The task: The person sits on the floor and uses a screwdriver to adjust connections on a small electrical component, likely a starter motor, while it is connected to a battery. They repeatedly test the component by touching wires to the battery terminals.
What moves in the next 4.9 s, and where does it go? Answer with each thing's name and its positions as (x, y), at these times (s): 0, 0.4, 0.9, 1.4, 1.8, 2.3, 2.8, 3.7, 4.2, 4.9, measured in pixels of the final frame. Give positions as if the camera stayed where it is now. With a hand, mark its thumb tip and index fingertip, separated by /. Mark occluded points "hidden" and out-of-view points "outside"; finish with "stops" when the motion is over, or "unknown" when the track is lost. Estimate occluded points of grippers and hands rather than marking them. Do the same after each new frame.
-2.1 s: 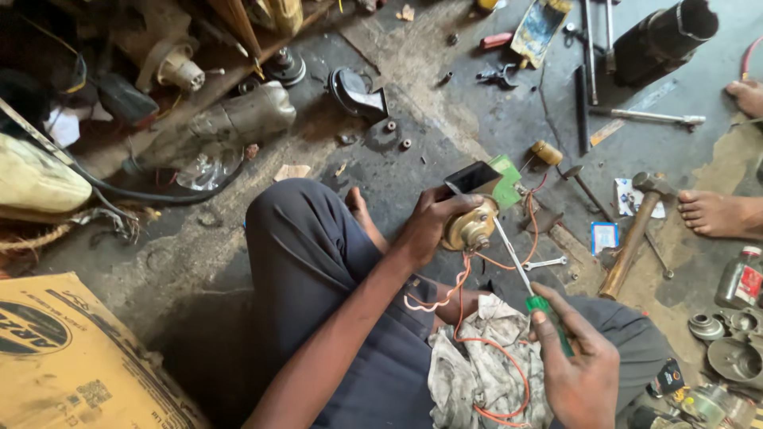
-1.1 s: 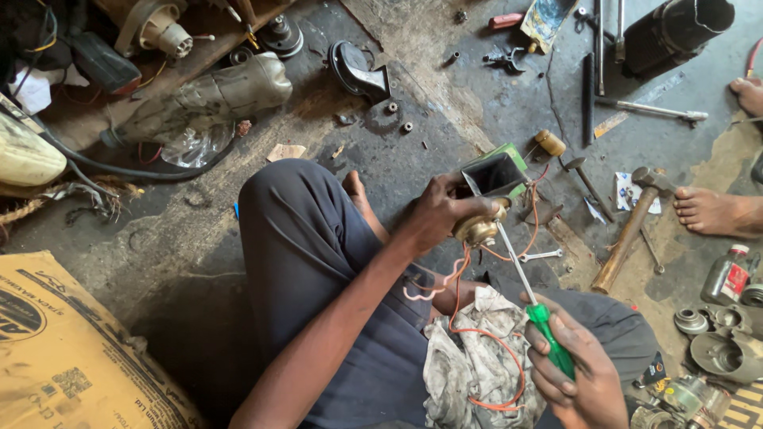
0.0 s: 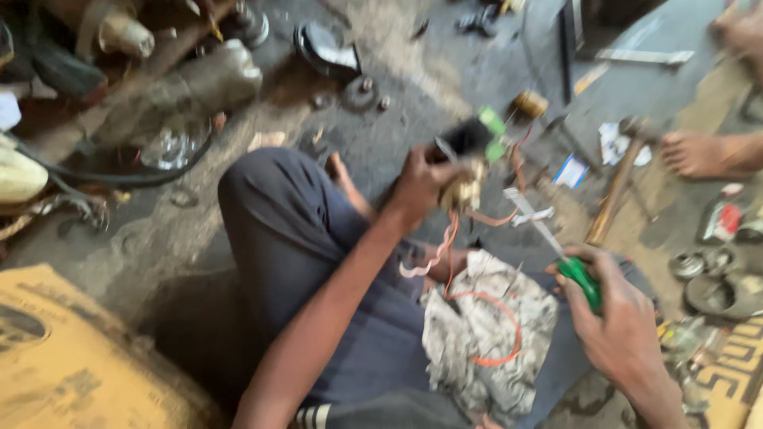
brass and black vehicle horn: (461, 167) (460, 166) (461, 167) (483, 175) (497, 181) (447, 154) (498, 178) (469, 175) stops
green-handled screwdriver: (564, 260) (559, 347) (548, 342) (557, 348) (546, 344) (543, 344) (545, 343) (523, 268) (520, 272) (519, 274)
left hand: (469, 167)/(474, 158) (478, 176)/(467, 153) (473, 178)/(467, 163) (493, 196)/(487, 154) (501, 200)/(506, 157) (459, 163)/(440, 148) (502, 200)/(500, 156) (474, 177)/(473, 168) (475, 176)/(476, 166) (474, 178)/(473, 173)
right hand: (565, 283)/(573, 261) (541, 353)/(544, 343) (532, 351)/(532, 344) (541, 355)/(543, 346) (533, 353)/(532, 347) (530, 354)/(532, 343) (533, 351)/(532, 341) (529, 287)/(517, 259) (535, 287)/(514, 265) (536, 289)/(512, 270)

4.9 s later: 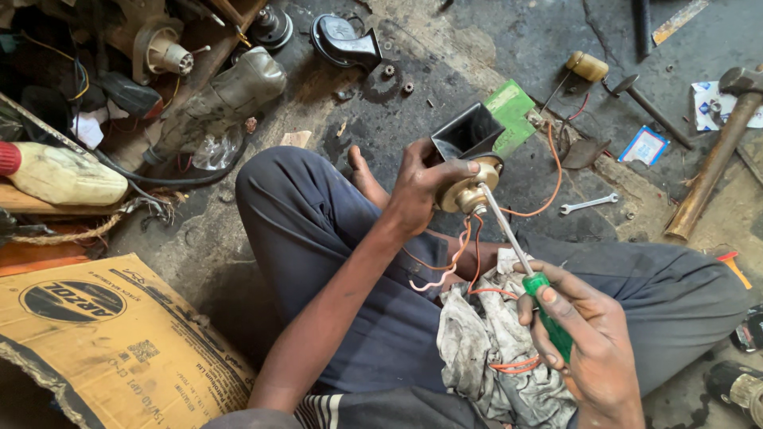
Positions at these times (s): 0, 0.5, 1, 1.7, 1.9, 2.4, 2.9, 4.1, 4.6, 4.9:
brass and black vehicle horn: (467, 163) (465, 161) (463, 160) (468, 161) (471, 163) (446, 147) (463, 150) (488, 154) (481, 147) (497, 157)
green-handled screwdriver: (532, 275) (529, 276) (528, 283) (525, 287) (525, 285) (572, 256) (554, 250) stops
left hand: (469, 166)/(474, 160) (468, 168)/(474, 155) (465, 164)/(475, 151) (477, 187)/(478, 151) (480, 186)/(479, 156) (461, 163)/(451, 153) (482, 177)/(461, 134) (499, 178)/(492, 138) (499, 170)/(484, 138) (507, 180)/(496, 136)
right hand: (550, 293)/(526, 270) (551, 291)/(520, 274) (550, 298)/(517, 280) (554, 301)/(513, 284) (540, 301)/(517, 274) (565, 274)/(577, 239) (551, 262)/(552, 242) (544, 261)/(542, 242) stops

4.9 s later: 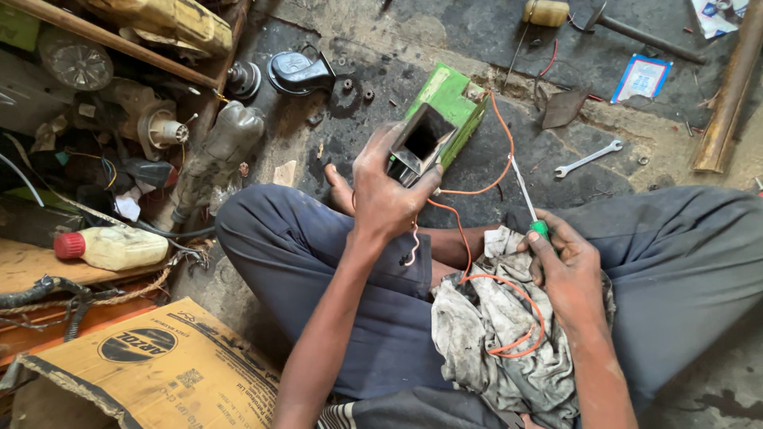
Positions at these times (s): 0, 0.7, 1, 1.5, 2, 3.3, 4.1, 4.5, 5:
brass and black vehicle horn: (421, 148) (391, 167) (406, 172) (393, 174) (386, 171) (366, 159) (388, 174) (384, 174) (378, 169)
green-handled screwdriver: (536, 222) (589, 242) (515, 272) (504, 273) (499, 282) (610, 332) (504, 285) (493, 286) (484, 290)
left hand: (437, 168)/(416, 128) (373, 156)/(381, 152) (398, 172)/(408, 154) (387, 178)/(402, 152) (392, 199)/(393, 146) (355, 158)/(353, 148) (382, 179)/(397, 158) (382, 181)/(395, 160) (383, 191)/(393, 161)
right hand: (530, 236)/(528, 215) (584, 255)/(591, 236) (527, 297)/(519, 259) (517, 291)/(509, 258) (524, 289)/(493, 272) (606, 350)/(625, 321) (504, 316)/(509, 271) (497, 308)/(494, 276) (510, 294)/(469, 294)

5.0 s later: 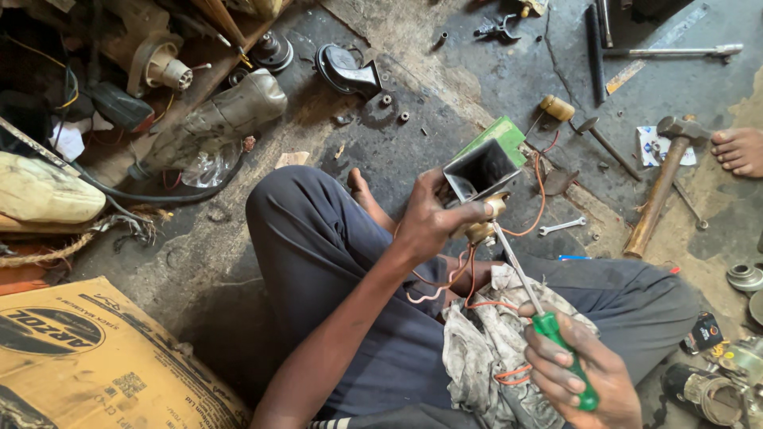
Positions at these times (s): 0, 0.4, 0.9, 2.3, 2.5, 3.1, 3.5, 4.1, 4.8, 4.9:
brass and black vehicle horn: (480, 189) (484, 197) (452, 183) (463, 189) (464, 188) (466, 187) (469, 187) (421, 155) (425, 160) (426, 161)
green-handled screwdriver: (541, 315) (536, 319) (604, 361) (590, 295) (578, 295) (584, 309) (574, 312) (565, 341) stops
loose orange test wire: (491, 304) (491, 304) (491, 304) (491, 304) (491, 304) (491, 304) (491, 304) (491, 280) (499, 268) (501, 267)
left hand: (489, 210)/(490, 186) (491, 216)/(494, 188) (463, 188)/(461, 176) (474, 188)/(477, 180) (474, 186)/(477, 179) (474, 186)/(477, 180) (476, 183)/(481, 174) (417, 145)/(417, 144) (424, 146)/(428, 145) (425, 146)/(430, 145)
right hand: (568, 320)/(524, 317) (540, 334)/(526, 305) (591, 364)/(610, 354) (553, 293)/(542, 283) (539, 291)/(536, 279) (538, 310)/(530, 303) (530, 318)/(521, 304) (537, 323)/(528, 311) (536, 316)/(526, 313) (542, 316)/(530, 311)

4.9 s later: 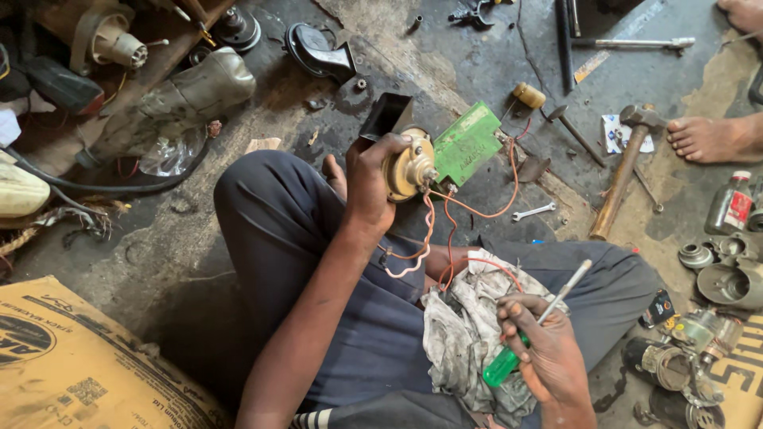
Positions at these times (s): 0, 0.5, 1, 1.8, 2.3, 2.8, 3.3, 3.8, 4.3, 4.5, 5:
brass and black vehicle horn: (402, 154) (418, 162) (424, 164) (424, 163) (428, 163) (429, 165) (428, 165) (425, 157) stops
green-handled screwdriver: (534, 327) (558, 270) (526, 201) (517, 193) (503, 192) (499, 190) (541, 252) (520, 228) (510, 228) stops
loose orange test wire: (477, 260) (481, 223) (455, 228) (451, 229) (447, 232) (449, 233) (473, 225) stops
left hand: (400, 139)/(405, 138) (416, 146)/(428, 147) (418, 148)/(428, 150) (416, 145)/(427, 147) (423, 147)/(436, 146) (423, 151)/(438, 153) (422, 152)/(435, 146) (428, 150)/(433, 146) (435, 152)/(439, 140) stops
right hand: (516, 306)/(505, 302) (531, 246)/(528, 238) (493, 180)/(484, 172) (479, 191)/(483, 188) (468, 193)/(476, 189) (468, 191)/(476, 189) (506, 263)/(508, 237) (504, 238)/(503, 198) (495, 238)/(493, 202) stops

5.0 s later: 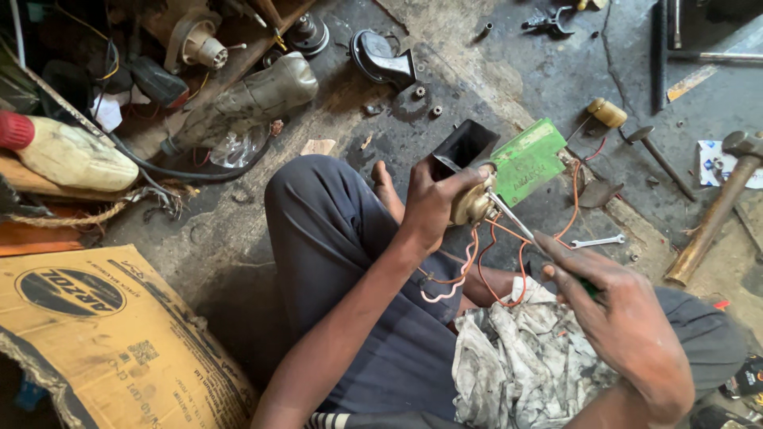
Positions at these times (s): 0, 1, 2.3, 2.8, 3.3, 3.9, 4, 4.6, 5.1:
brass and black vehicle horn: (470, 176) (477, 185) (487, 187) (493, 190) (456, 170) (462, 181) (465, 182) (466, 184) (471, 187)
green-handled screwdriver: (558, 262) (572, 266) (569, 278) (546, 313) (622, 282) (607, 247) (580, 247) (549, 240) (547, 238)
loose orange test wire: (521, 256) (521, 256) (521, 256) (521, 256) (521, 256) (521, 256) (519, 248) (483, 248) (473, 245)
left hand: (481, 173)/(484, 161) (485, 169)/(492, 175) (500, 199)/(486, 198) (502, 208)/(495, 168) (474, 172)/(471, 167) (466, 168)/(473, 170) (466, 168)/(475, 171) (469, 168)/(481, 168) (475, 173)/(486, 171)
right hand: (546, 274)/(546, 236) (579, 292)/(588, 256) (580, 308)/(574, 270) (566, 321)/(537, 300) (593, 280)/(605, 278) (580, 253)/(591, 245) (577, 250)/(592, 240) (525, 233)/(537, 225) (515, 229)/(526, 220)

